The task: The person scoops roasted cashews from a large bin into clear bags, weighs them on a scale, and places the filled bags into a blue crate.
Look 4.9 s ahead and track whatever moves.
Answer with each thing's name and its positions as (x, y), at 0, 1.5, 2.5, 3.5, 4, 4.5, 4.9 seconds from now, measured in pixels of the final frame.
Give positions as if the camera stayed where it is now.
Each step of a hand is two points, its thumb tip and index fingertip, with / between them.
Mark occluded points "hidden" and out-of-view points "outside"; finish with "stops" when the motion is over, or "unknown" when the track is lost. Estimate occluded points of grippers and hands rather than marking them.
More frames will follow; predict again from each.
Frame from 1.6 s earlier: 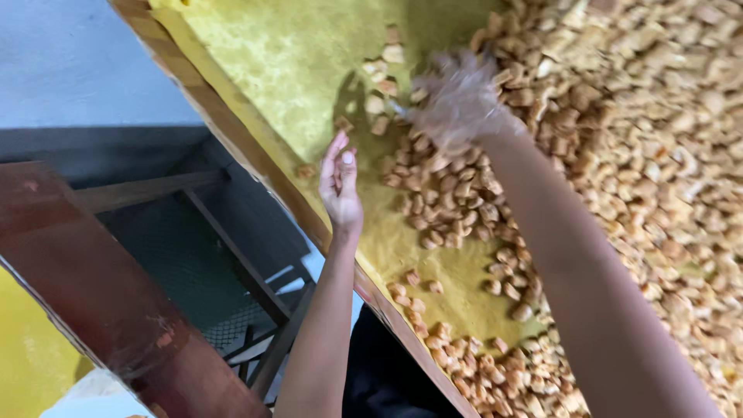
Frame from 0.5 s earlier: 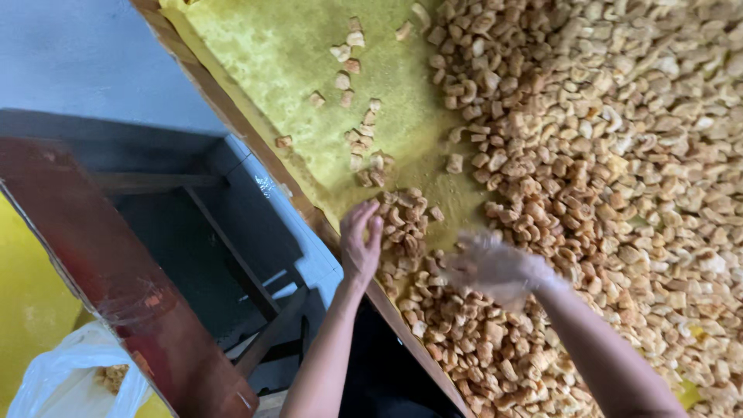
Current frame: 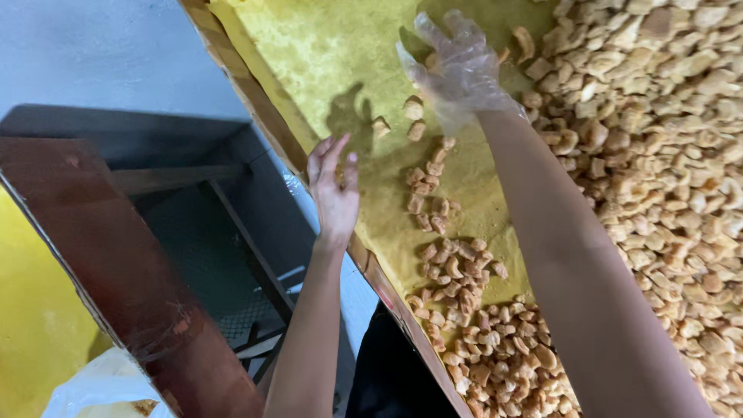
pile of roasted cashews: (639, 209) (695, 338) (664, 330) outside (717, 132) (699, 174) (688, 200)
left hand: (351, 158)/(346, 137) (419, 281)/(412, 260) (460, 276)/(455, 255) (459, 105)/(452, 82) (461, 34)/(452, 21) (452, 39)/(440, 28) (466, 58)/(455, 44)
right hand: (408, 75)/(426, 20) (518, 379)/(477, 350) (450, 344)/(442, 318) (587, 71)/(597, 8) outside unknown

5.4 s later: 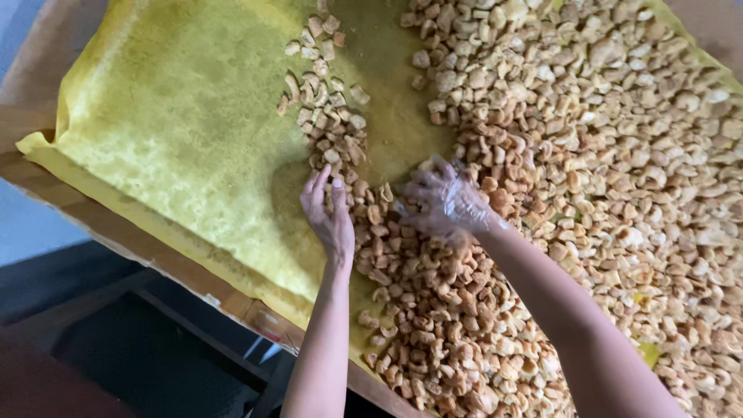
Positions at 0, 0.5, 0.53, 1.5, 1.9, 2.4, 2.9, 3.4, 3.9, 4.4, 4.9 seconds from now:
pile of roasted cashews: (551, 215) (556, 217) (558, 218) (563, 205) (553, 198) (553, 198) (529, 178) (514, 183) (545, 221) (574, 285) (600, 287)
left hand: (337, 183)/(328, 169) (355, 206)/(345, 190) (359, 208)/(348, 191) (494, 290)/(484, 272) (482, 273)/(472, 253) (345, 207)/(332, 191) (315, 181)/(305, 169) (303, 192)/(292, 179) (314, 225)/(303, 213) (368, 293)/(358, 279) (404, 307)/(395, 292)
right hand: (413, 229)/(394, 204) (457, 296)/(442, 267) (454, 291)/(446, 262) (519, 333)/(506, 303) (518, 285)/(513, 252) (393, 144)/(391, 104) (345, 17)/(360, 21) (320, 161)/(297, 136) (368, 260)/(346, 235) (426, 341)/(421, 315) (469, 361)/(453, 344)

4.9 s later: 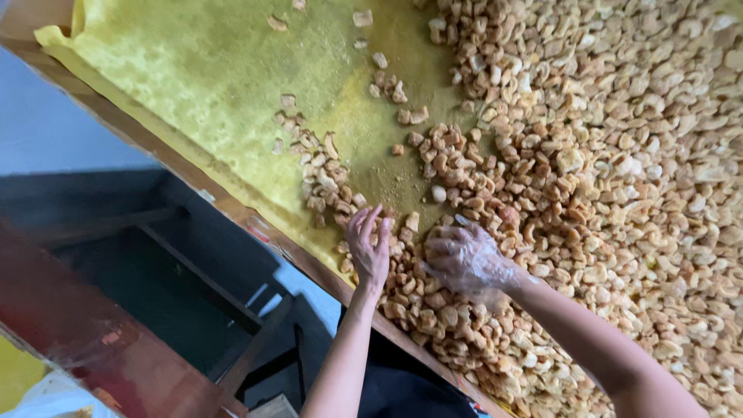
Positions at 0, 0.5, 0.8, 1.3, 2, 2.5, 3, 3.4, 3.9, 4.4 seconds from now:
pile of roasted cashews: (569, 209) (536, 121) (499, 78) (513, 122) (561, 206) (573, 221) (544, 192) (522, 194) (559, 223) (591, 224)
left hand: (385, 222)/(379, 208) (328, 130)/(318, 116) (312, 103)/(305, 94) (312, 92)/(304, 82) (366, 167)/(356, 152) (371, 200)/(361, 185) (319, 204)/(309, 191) (291, 198)/(281, 185) (323, 207)/(312, 193) (362, 199)/(350, 183)
right hand: (441, 276)/(428, 261) (337, 93)/(336, 57) (287, 42)/(275, 16) (341, 70)/(342, 55) (415, 193)/(408, 170) (447, 244)/(444, 225) (348, 174)/(339, 141) (301, 201)/(289, 190) (370, 277)/(359, 259) (433, 277)/(407, 266)

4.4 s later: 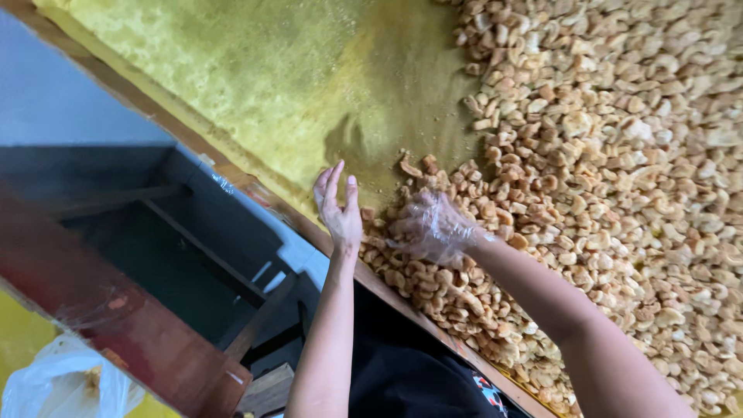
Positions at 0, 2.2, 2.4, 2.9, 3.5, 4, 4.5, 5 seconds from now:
pile of roasted cashews: (586, 203) hidden (518, 61) (530, 88) (528, 141) (530, 89) (517, 64) (540, 84)
left hand: (354, 179)/(342, 163) outside outside outside (371, 48)/(368, 31) (339, 26)/(336, 3) (318, 11)/outside (369, 3)/outside

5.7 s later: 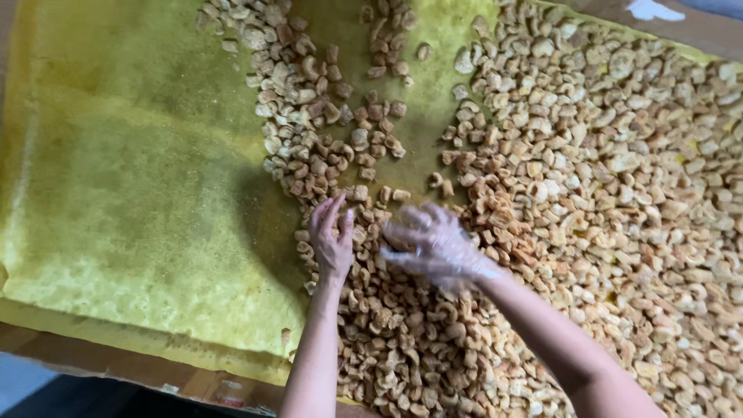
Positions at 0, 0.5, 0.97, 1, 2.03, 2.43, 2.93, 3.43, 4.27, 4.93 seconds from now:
pile of roasted cashews: (534, 226) (486, 202) (445, 182) (446, 183) (504, 208) (439, 206) (412, 212) (385, 218) (478, 241) (484, 250)
left hand: (350, 213)/(342, 197) (287, 85)/(271, 63) (337, 45)/(326, 26) (337, 45)/(326, 26) (358, 240)/(350, 223) (281, 143)/(267, 123) unknown

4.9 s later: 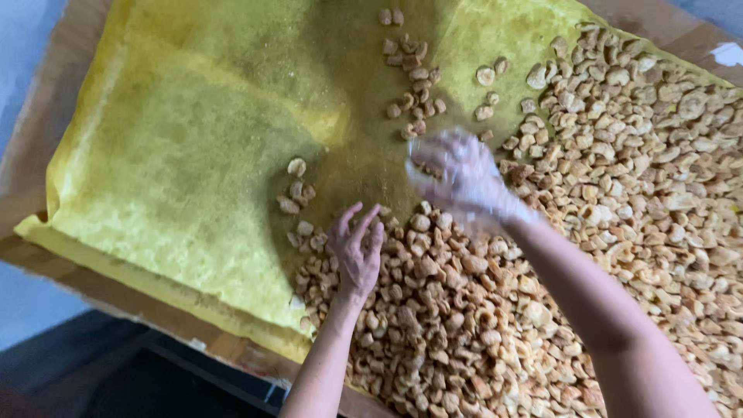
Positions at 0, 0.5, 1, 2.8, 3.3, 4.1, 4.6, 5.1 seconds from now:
pile of roasted cashews: (569, 255) hidden hidden (393, 173) (393, 173) (463, 237) (541, 251) (628, 328)
left hand: (381, 227)/(376, 210) (336, 99)/(331, 81) (346, 54)/(338, 33) (287, 60)/(279, 40) (269, 76)/(259, 57) (294, 182)/(284, 167) (353, 222)/(344, 204) (418, 288)/(409, 267)

